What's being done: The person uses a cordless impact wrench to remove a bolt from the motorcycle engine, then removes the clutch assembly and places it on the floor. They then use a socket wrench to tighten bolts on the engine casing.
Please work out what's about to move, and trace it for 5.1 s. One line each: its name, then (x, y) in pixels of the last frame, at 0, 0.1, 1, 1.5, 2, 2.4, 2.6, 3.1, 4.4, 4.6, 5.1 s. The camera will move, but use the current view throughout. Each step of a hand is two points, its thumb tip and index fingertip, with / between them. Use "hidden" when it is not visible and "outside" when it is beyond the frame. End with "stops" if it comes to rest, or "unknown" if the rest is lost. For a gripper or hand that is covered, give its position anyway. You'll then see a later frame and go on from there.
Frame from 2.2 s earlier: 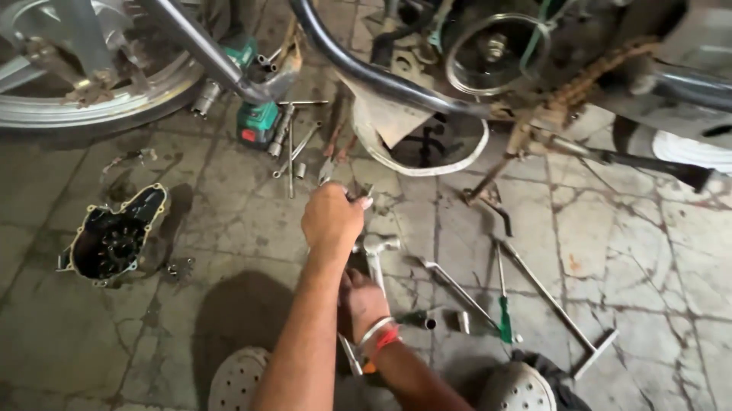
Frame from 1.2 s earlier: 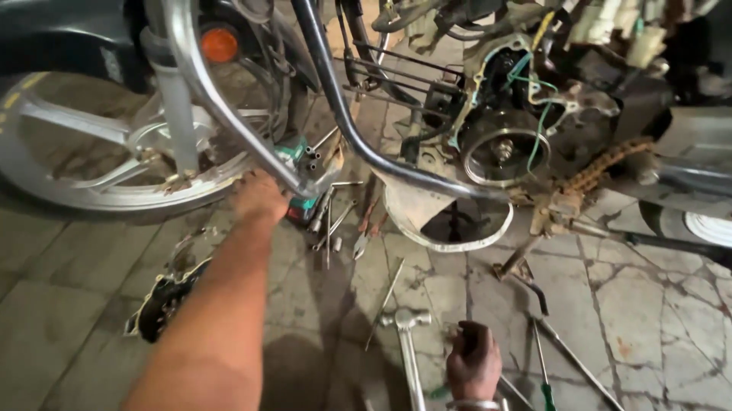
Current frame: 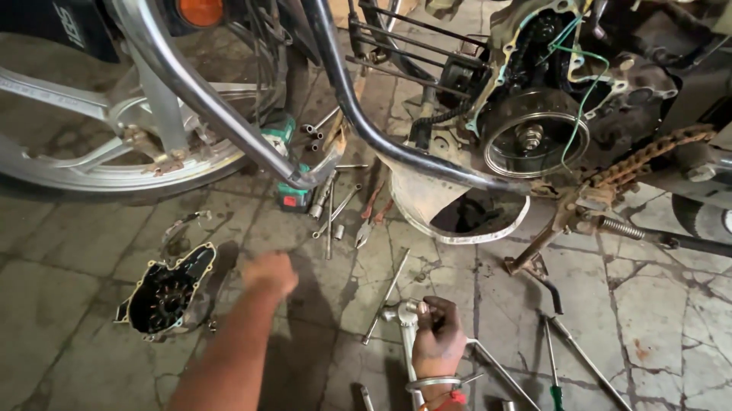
green cordless impact wrench: (284, 160) (284, 160) (282, 151) (293, 221) (472, 406) outside outside outside outside outside outside
silver deep socket: (421, 308) (420, 308) (430, 287) (463, 288) (572, 245) (654, 292) (641, 284) (616, 319) (675, 361) (722, 389) (642, 293)
short dark socket: hidden (278, 266) hidden hidden (278, 294) stops
left hand: (290, 267)/(278, 264) (289, 284)/(277, 271) (300, 144)/(285, 140) (317, 193)/(301, 181) (489, 362)/(478, 345) outside/(541, 392) outside/(549, 402) outside outside outside/(621, 409) outside/(660, 399)
right hand: (422, 306)/(428, 302) (421, 305)/(428, 301) (438, 288)/(443, 281) (485, 283)/(474, 274) (584, 274)/(557, 227) (682, 298)/(653, 263) (665, 283)/(651, 280) (635, 320)/(591, 285) (690, 376)/(641, 325) outside/(691, 351) outside/(680, 273)

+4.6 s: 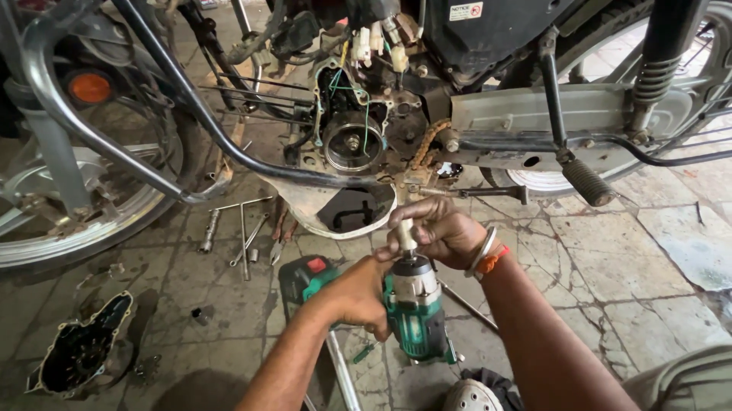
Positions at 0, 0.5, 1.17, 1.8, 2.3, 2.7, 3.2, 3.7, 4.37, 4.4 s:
green cordless impact wrench: (387, 304) (385, 284) (387, 240) (370, 245) (369, 249) (361, 211) (365, 207) stops
silver deep socket: (406, 235) (378, 205) (355, 176) (344, 182) (359, 187) (354, 157) stops
left hand: (384, 331)/(404, 281) (383, 316)/(406, 261) (376, 263)/(368, 189) (333, 160)/(376, 177) (351, 167)/(376, 187) (350, 159)/(369, 170) (347, 152)/(356, 164) stops
right hand: (416, 236)/(392, 223) (405, 207)/(363, 182) (371, 254)/(365, 230) (346, 258)/(359, 223) (342, 258)/(354, 244) (345, 214)/(352, 206) (345, 215)/(355, 206) (344, 220)/(357, 209) (344, 224)/(360, 210) (344, 225)/(360, 211)

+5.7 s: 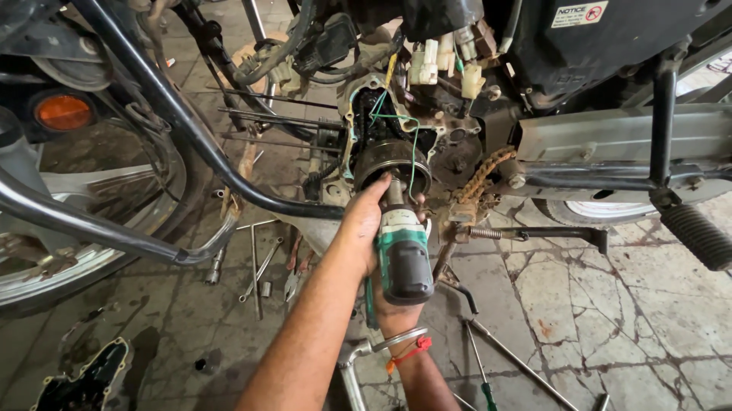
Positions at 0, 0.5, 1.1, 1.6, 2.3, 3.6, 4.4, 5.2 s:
green cordless impact wrench: (401, 260) (402, 257) (412, 310) (441, 342) (597, 331) (593, 319) stops
round metal flywheel rotor: (392, 167) (392, 167) (392, 167) (392, 167) (392, 167) (381, 173) (383, 238) (419, 235)
silver deep socket: (395, 192) (395, 189) (373, 242) (386, 270) (615, 272) (624, 271) stops
small flywheel nut: hidden hidden hidden hidden (353, 259) hidden hidden (355, 298)
left hand: (386, 176)/(403, 186) (388, 174)/(406, 186) (359, 225)/(375, 230) (366, 253)/(378, 253) (352, 238)/(368, 251) (365, 195)/(351, 199) (356, 255)/(350, 252) (380, 264)/(368, 257)
right hand: (376, 265)/(389, 253) (380, 261)/(392, 252) (391, 314)/(394, 304) (418, 349)/(416, 322) (569, 315)/(578, 320) (378, 190)/(420, 147) (393, 248)/(416, 216) (415, 260)/(439, 227)

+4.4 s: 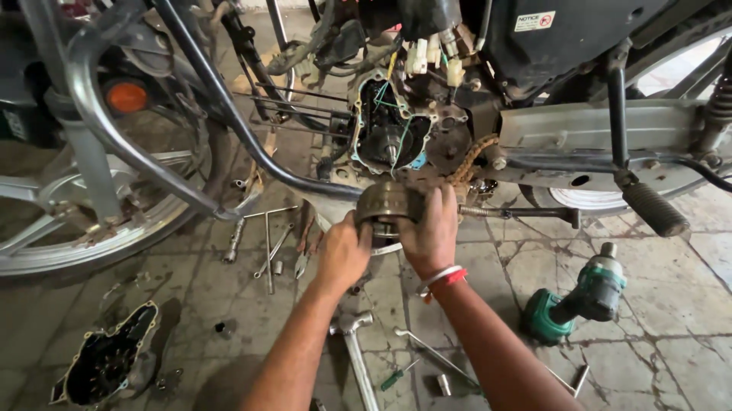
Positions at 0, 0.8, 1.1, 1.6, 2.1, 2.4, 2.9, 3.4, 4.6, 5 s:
round metal flywheel rotor: (390, 209) (421, 202) (439, 226) (389, 260) (350, 286) (326, 297) (331, 293) (327, 288) (320, 286) (306, 296)
left hand: (366, 222)/(361, 221) (387, 222)/(377, 217) (358, 225)/(377, 239) (353, 240)/(396, 236) (313, 271)/(344, 255) (292, 284)/(325, 270) (291, 276)/(335, 263) (285, 273)/(334, 257) (283, 275)/(325, 259) (267, 287)/(306, 267)
right hand: (398, 213)/(418, 183) (417, 216)/(438, 189) (442, 222)/(444, 211) (398, 267)/(414, 239) (378, 309)/(373, 266) (481, 282)/(481, 266) (492, 295)/(493, 293) (492, 282)/(495, 286) (393, 267)/(400, 268) (371, 298)/(377, 301)

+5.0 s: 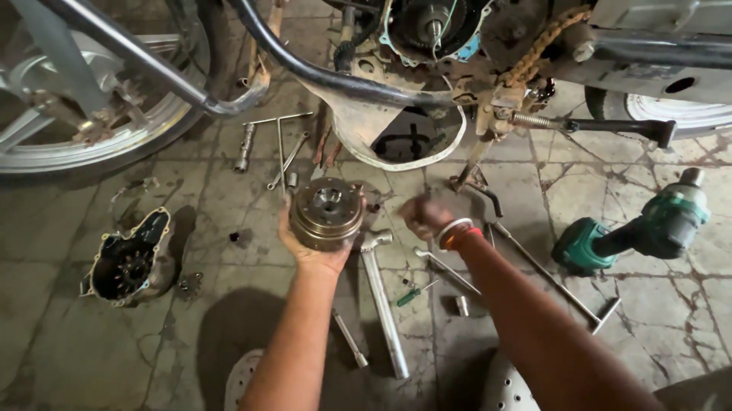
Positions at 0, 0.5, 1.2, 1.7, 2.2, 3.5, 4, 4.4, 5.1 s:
round metal flywheel rotor: (327, 212) (251, 276) (262, 288) (250, 260) stops
left hand: (282, 200)/(326, 179) (208, 287)/(230, 260) (239, 298)/(251, 289) (257, 267)/(261, 271) (230, 271)/(224, 267) (243, 275)/(241, 267) (243, 271)/(242, 262) (241, 267)/(241, 259) (221, 269)/(219, 259)
right hand: (398, 218)/(404, 221) (404, 286)/(409, 271) (404, 283)/(408, 275) (398, 283)/(403, 274) (279, 258)/(289, 250) (251, 259)/(243, 254) (280, 221)/(274, 220) (323, 220)/(320, 215) (291, 237)/(286, 231)

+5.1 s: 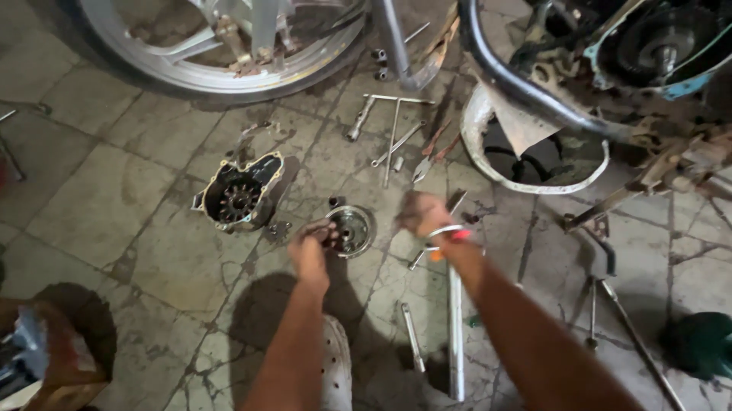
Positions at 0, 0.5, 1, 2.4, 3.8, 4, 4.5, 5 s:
left hand: (326, 232)/(327, 222) (323, 228)/(323, 225) (441, 165)/(434, 169) outside (668, 168)/(663, 168) (636, 153)/(633, 162) (615, 116)/(609, 121) (621, 104)/(610, 120)
right hand: (399, 224)/(396, 217) (369, 241)/(357, 226) (477, 199)/(475, 190) outside (681, 27)/(711, 63) (676, 27)/(701, 63) outside outside

